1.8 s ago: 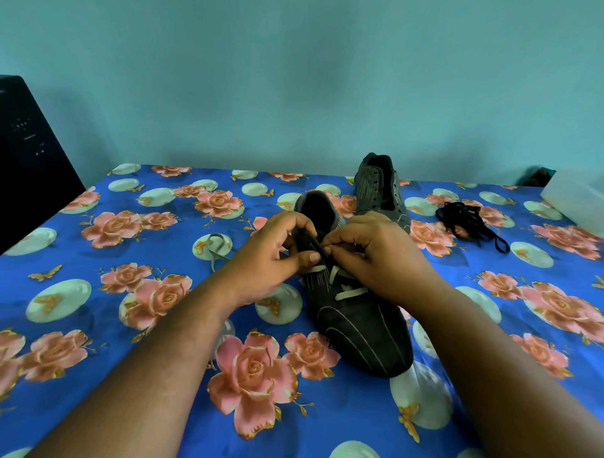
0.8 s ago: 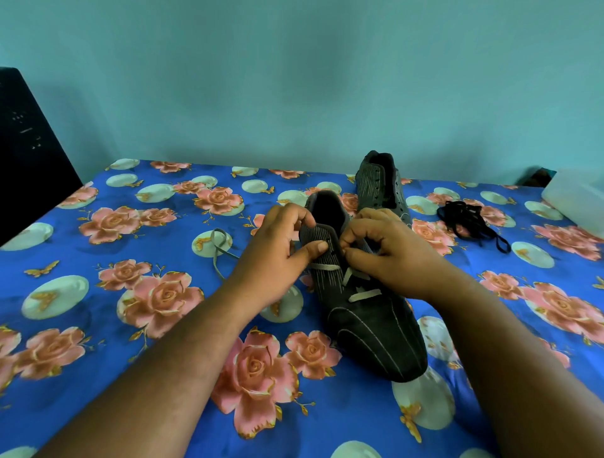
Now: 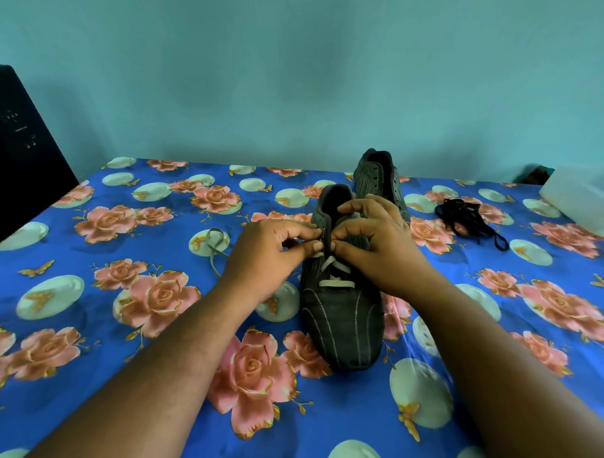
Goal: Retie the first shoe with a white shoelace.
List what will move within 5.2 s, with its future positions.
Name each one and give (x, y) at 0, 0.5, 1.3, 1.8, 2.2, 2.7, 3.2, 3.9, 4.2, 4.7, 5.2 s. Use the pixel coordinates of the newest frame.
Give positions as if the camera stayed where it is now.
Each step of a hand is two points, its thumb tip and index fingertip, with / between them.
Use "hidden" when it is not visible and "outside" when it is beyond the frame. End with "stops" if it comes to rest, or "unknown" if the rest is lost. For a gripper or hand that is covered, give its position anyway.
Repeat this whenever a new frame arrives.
left hand: (317, 244)/(322, 228) (321, 241)/(321, 237) (271, 215)/(281, 222) (317, 240)/(316, 239) (233, 194)/(238, 198) (298, 216)/(301, 219) (313, 226)/(305, 215) (260, 209)/(258, 223) (284, 211)/(277, 221) (314, 236)/(315, 240) (312, 244)/(315, 244)
right hand: (325, 245)/(328, 243) (335, 243)/(330, 236) (350, 230)/(339, 220) (344, 237)/(336, 224) (345, 236)/(338, 225) (346, 236)/(339, 226) (347, 235)/(340, 226) (347, 234)/(340, 225) (347, 236)/(338, 225) (344, 255)/(347, 248) (339, 250)/(337, 252)

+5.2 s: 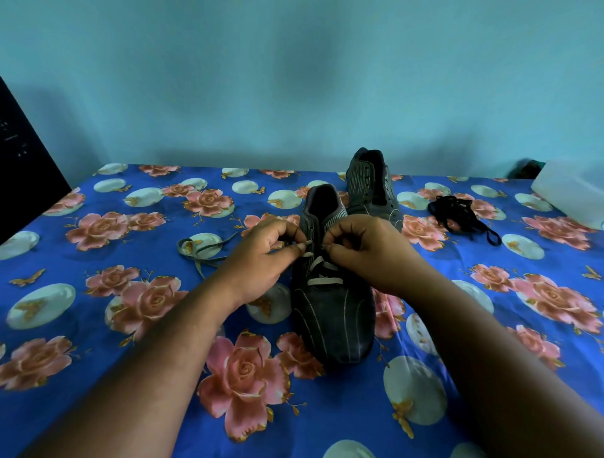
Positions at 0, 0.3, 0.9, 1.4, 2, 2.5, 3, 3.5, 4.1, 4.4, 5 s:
left hand: (304, 245)/(306, 244) (312, 242)/(308, 246) (313, 242)/(306, 240) (308, 236)/(308, 247) (311, 236)/(313, 241) (304, 235)/(313, 241) (299, 239)/(295, 249) (253, 241)/(259, 234) (309, 258)/(300, 248) (302, 259)/(307, 243) (296, 234)/(289, 250)
right hand: (330, 251)/(328, 252) (325, 246)/(319, 244) (324, 245)/(322, 244) (322, 244)/(320, 246) (320, 242)/(323, 246) (338, 233)/(321, 229) (357, 232)/(329, 226) (355, 233)/(334, 235) (352, 234)/(332, 230) (354, 235)/(331, 223) (334, 227)/(325, 218)

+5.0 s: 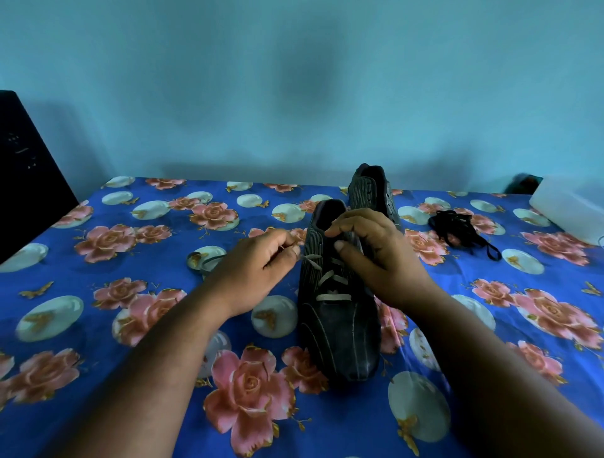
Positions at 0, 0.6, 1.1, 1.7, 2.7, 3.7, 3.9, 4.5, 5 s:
white shoelace: (326, 275) (325, 276) (333, 265) (331, 262) (332, 252) (332, 255) (334, 261) stops
left hand: (301, 249)/(294, 264) (308, 231)/(290, 235) (324, 263)/(327, 249) (324, 261)/(327, 266) (311, 252)/(315, 257) (321, 231)/(325, 212) (331, 239)/(329, 246) (326, 239)/(327, 211) (313, 234)/(313, 228)
right hand: (338, 243)/(329, 234) (307, 253)/(329, 252) (341, 223)/(340, 227) (435, 188)/(439, 210) (367, 228)/(369, 252) (355, 224)/(358, 248) (341, 233)/(346, 254) (340, 236)/(344, 251) (347, 236)/(348, 247)

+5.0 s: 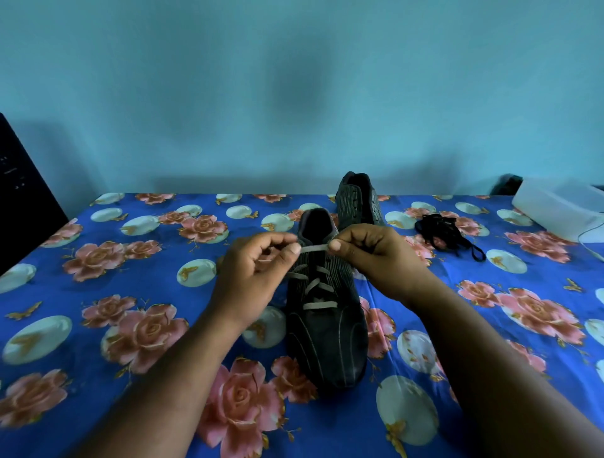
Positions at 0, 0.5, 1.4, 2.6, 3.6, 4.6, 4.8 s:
white shoelace: (316, 269) (318, 282) (327, 280) (327, 282) (325, 275) (319, 276) (319, 275)
left hand: (298, 245)/(298, 239) (320, 262)/(320, 256) (319, 257)/(317, 255) (323, 260)/(329, 242) (325, 288)/(298, 233) (293, 267)/(295, 281) (285, 264)/(291, 271)
right hand: (330, 245)/(332, 256) (321, 255)/(329, 272) (347, 250)/(333, 243) (338, 268)/(343, 263) (350, 259)/(362, 268) (352, 251)/(357, 259) (377, 234)/(383, 242)

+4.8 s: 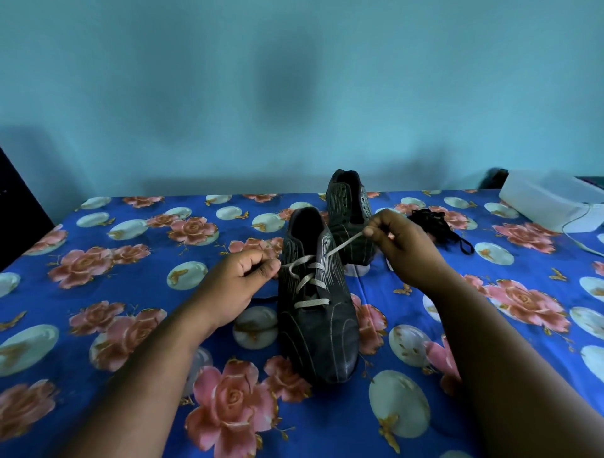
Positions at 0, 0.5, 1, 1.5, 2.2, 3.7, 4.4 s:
left hand: (276, 264)/(282, 271) (286, 268)/(283, 276) (277, 267)/(282, 268) (265, 273)/(267, 278) (280, 254)/(286, 227) (287, 258)/(300, 233) (288, 260)/(292, 238)
right hand: (367, 230)/(372, 238) (346, 239)/(344, 237) (336, 250)/(339, 256) (358, 237)/(361, 247) (382, 246)/(389, 250) (368, 220)/(371, 224) (318, 246)/(319, 252)

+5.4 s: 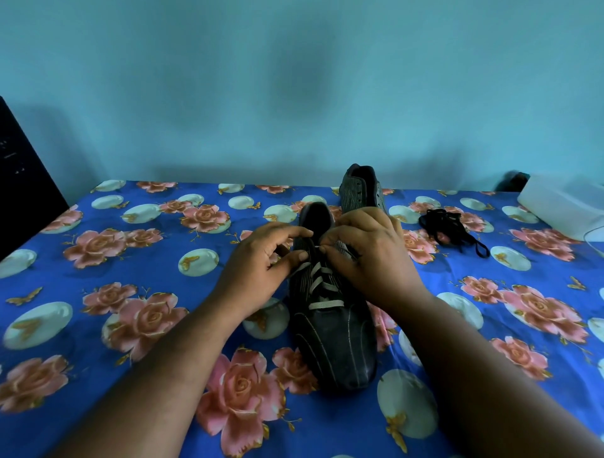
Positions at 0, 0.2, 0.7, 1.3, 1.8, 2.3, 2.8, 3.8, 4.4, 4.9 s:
left hand: (304, 253)/(309, 230) (302, 253)/(308, 230) (303, 250)/(304, 242) (209, 214)/(222, 215) (305, 250)/(301, 248) (195, 218)/(198, 231) (305, 254)/(304, 250) (303, 253)/(304, 247) (298, 236)/(301, 265) (305, 254)/(304, 250)
right hand: (326, 244)/(325, 239) (321, 249)/(317, 246) (321, 247)/(313, 246) (359, 239)/(333, 230) (359, 238)/(333, 231) (364, 235)/(345, 232) (350, 237)/(337, 233) (327, 261)/(323, 251) (323, 254)/(316, 253) (318, 257)/(318, 256)

